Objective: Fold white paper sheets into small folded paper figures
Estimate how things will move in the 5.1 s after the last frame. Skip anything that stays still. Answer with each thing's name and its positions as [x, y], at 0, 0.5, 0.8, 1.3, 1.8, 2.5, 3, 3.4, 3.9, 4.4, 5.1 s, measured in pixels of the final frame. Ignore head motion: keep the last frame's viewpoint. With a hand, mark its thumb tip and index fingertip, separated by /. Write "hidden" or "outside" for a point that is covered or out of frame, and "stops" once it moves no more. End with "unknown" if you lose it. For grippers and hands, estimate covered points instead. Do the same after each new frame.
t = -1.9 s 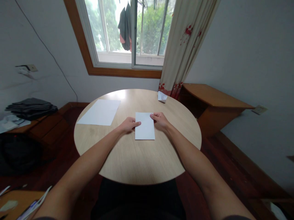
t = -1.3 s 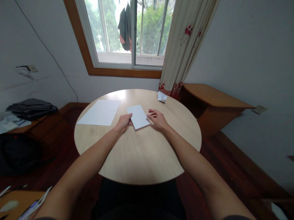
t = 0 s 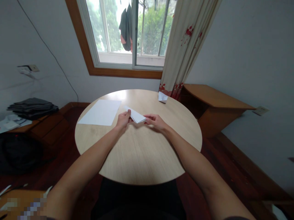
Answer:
folded white paper sheet: [136, 116] [142, 113] [145, 110] [147, 109] [144, 116] [144, 121] [148, 133] stops
left hand: [131, 109]/[132, 114] [133, 110]/[133, 115] [136, 112]/[135, 118] [138, 115]/[137, 119] [136, 114]/[134, 116] [135, 113]/[135, 114] [136, 117]/[134, 115] [135, 125]/[135, 124] [136, 129]/[147, 121] [144, 129]/[148, 124] [144, 134]/[146, 126]
right hand: [146, 119]/[143, 116] [149, 113]/[148, 117] [153, 109]/[153, 112] [157, 108]/[157, 110] [151, 115]/[151, 113] [150, 118]/[150, 112] [152, 127]/[148, 121] [151, 127]/[147, 123] [150, 122]/[149, 121] [150, 121]/[147, 120] [147, 122]/[145, 122]

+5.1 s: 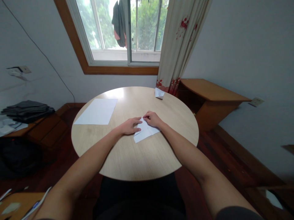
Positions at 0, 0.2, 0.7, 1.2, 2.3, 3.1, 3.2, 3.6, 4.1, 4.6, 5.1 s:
left hand: [141, 131]/[143, 123] [141, 129]/[143, 125] [141, 129]/[143, 125] [142, 129]/[141, 122] [139, 127]/[141, 124] [134, 124]/[138, 121] [134, 123]/[138, 121] [136, 126]/[138, 123] [136, 122]/[137, 123] [135, 123]/[136, 120] [137, 123]/[137, 120]
right hand: [144, 119]/[142, 119] [145, 119]/[142, 120] [144, 123]/[141, 120] [144, 120]/[142, 118] [149, 115]/[145, 109] [143, 121]/[141, 114] [143, 121]/[142, 115] [143, 121]/[142, 115] [144, 119]/[141, 119] [147, 123]/[141, 123] [143, 126]/[142, 121]

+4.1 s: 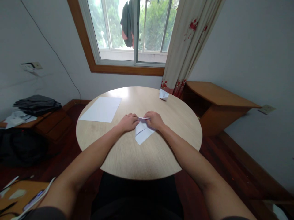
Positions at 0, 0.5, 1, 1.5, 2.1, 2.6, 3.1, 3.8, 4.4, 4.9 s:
folded white paper sheet: [144, 130] [144, 130] [144, 132] [146, 131] [145, 131] [144, 133] [145, 137] [148, 129] [150, 134] [152, 134]
left hand: [139, 122]/[139, 123] [138, 122]/[139, 120] [140, 123]/[140, 119] [140, 118]/[138, 122] [141, 120]/[141, 120] [141, 122]/[143, 122] [142, 120]/[140, 124] [141, 125]/[141, 123] [142, 128]/[144, 126] [145, 130]/[148, 127]
right hand: [147, 120]/[143, 119] [150, 124]/[144, 123] [145, 126]/[145, 122] [147, 123]/[146, 120] [142, 116]/[142, 121] [142, 123]/[144, 125] [143, 125]/[142, 126] [149, 111]/[149, 115] [149, 121]/[152, 123] [150, 119]/[152, 122]

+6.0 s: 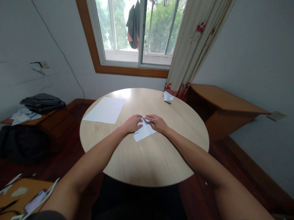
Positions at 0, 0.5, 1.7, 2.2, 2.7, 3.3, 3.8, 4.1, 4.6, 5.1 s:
right hand: [150, 122]/[144, 119] [150, 125]/[146, 124] [151, 126]/[145, 123] [148, 127]/[145, 123] [148, 128]/[146, 124] [148, 128]/[145, 125] stops

